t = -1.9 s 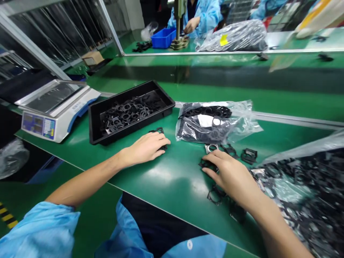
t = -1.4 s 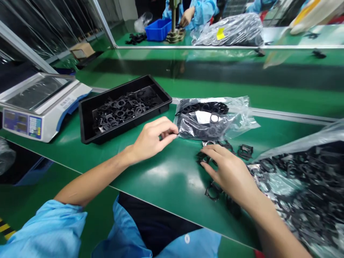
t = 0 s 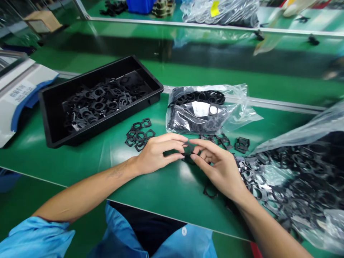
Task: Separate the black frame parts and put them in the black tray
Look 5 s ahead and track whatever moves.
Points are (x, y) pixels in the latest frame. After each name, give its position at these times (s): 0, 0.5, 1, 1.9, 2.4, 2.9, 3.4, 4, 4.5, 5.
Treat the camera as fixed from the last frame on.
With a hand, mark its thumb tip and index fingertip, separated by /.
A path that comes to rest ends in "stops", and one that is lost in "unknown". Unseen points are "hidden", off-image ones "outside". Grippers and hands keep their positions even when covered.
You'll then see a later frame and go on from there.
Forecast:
black plastic frame part: (188, 149) (188, 154) (186, 152) (187, 155) (189, 157) (188, 153) (187, 153) (186, 154) (186, 156) (187, 152)
left hand: (184, 155)/(183, 154) (189, 167)/(188, 159) (184, 153)/(184, 145) (183, 158)/(191, 149) (184, 158)/(193, 148) (182, 152)/(182, 151) (179, 148)/(184, 148) (181, 150)/(184, 150) (182, 153)/(181, 154) (186, 152)/(180, 151)
right hand: (192, 153)/(187, 142) (190, 153)/(182, 153) (189, 153)/(188, 151) (189, 154)/(191, 154) (189, 153)/(190, 155) (192, 152)/(193, 153) (191, 152)/(196, 155) (191, 156)/(191, 157) (194, 155)/(191, 160) (191, 154)/(190, 153)

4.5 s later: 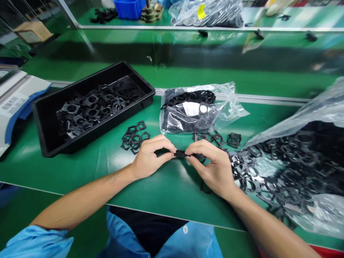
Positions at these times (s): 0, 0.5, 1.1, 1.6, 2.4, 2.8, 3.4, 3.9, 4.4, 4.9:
left hand: (176, 151)/(175, 152) (179, 150)/(174, 149) (180, 153)/(178, 150) (179, 154)/(177, 147) (179, 151)/(175, 148) (181, 155)/(181, 148) (180, 152)/(175, 146) stops
right hand: (187, 153)/(185, 157) (184, 152)/(183, 150) (182, 152)/(186, 152) (183, 150)/(188, 151) (181, 152)/(186, 152) (181, 154)/(178, 151) (183, 151)/(180, 153) (181, 152)/(181, 152) (181, 151)/(182, 160) (183, 151)/(185, 157)

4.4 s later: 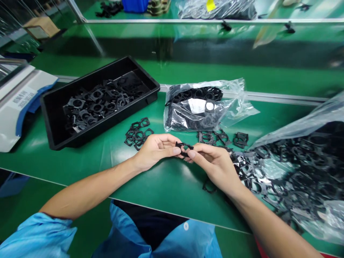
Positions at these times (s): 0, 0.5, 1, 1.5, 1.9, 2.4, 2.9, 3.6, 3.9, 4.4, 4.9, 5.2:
black plastic frame part: (184, 150) (186, 150) (186, 154) (186, 154) (183, 150) (184, 151) (180, 154) (184, 149) (186, 146) (89, 102) hidden hidden
left hand: (185, 150)/(181, 146) (184, 150)/(181, 147) (186, 157)/(185, 152) (185, 155)/(182, 152) (183, 148)/(180, 145) (182, 150)/(179, 148) (182, 151)/(179, 148) (180, 149)/(179, 148) (181, 144)/(184, 145) (90, 100)/(96, 100) (150, 145)/(155, 142) (161, 144)/(160, 146)
right hand: (186, 150)/(187, 159) (187, 150)/(189, 156) (188, 152)/(192, 162) (189, 153)/(191, 153) (186, 152)/(190, 152) (185, 152)/(187, 151) (183, 161)/(184, 154) (190, 150)/(189, 151) (191, 144)/(191, 143) (191, 147)/(187, 149) (194, 147)/(189, 151) (204, 159)/(202, 155)

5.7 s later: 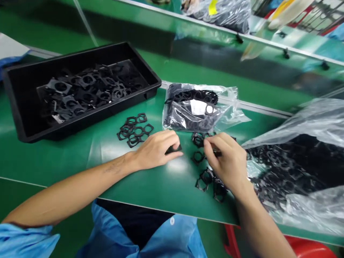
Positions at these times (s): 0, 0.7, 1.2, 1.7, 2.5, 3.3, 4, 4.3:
black plastic frame part: (175, 149) (188, 151) (191, 156) (190, 156) (187, 153) stops
left hand: (182, 151)/(173, 150) (184, 154)/(185, 152) (184, 157)/(193, 151) (186, 159)/(191, 149) (187, 159)/(192, 148) (183, 150)/(180, 150) stops
right hand: (207, 141)/(204, 147) (194, 144)/(188, 154) (199, 152)/(192, 157) (199, 154)/(191, 157) (189, 156)/(189, 154) (191, 156)/(188, 156) (191, 155)/(194, 155) (193, 155)/(194, 157)

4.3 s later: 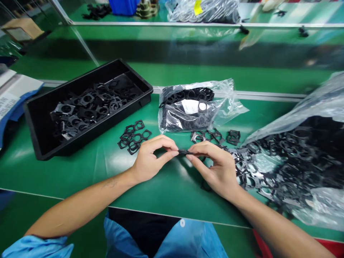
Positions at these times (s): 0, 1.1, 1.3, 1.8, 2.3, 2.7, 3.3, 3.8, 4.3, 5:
left hand: (179, 151)/(176, 151) (178, 153)/(180, 151) (180, 153)/(178, 151) (180, 155)/(180, 153) (179, 156)/(183, 156) (181, 159)/(182, 157) (181, 162)/(184, 162) (179, 159)/(185, 159) (183, 158)/(182, 156) (182, 160)/(182, 159)

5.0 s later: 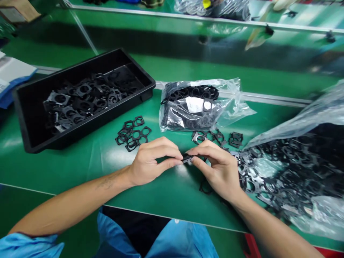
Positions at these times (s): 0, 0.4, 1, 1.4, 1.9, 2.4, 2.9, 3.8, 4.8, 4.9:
left hand: (183, 161)/(183, 160) (181, 149)/(178, 146) (183, 153)/(179, 149) (183, 152)/(177, 147) (183, 151)/(180, 149) (184, 163)/(179, 153) (184, 155)/(183, 146) (184, 153)/(180, 147) (183, 154)/(183, 150) (183, 154)/(183, 150)
right hand: (189, 153)/(187, 155) (185, 155)/(188, 153) (186, 152)/(190, 152) (187, 153)/(191, 152) (186, 156)/(188, 158) (187, 153)/(192, 159) (183, 153)/(184, 158) (185, 155)/(189, 158) (186, 155)/(190, 164) (186, 154)/(189, 164)

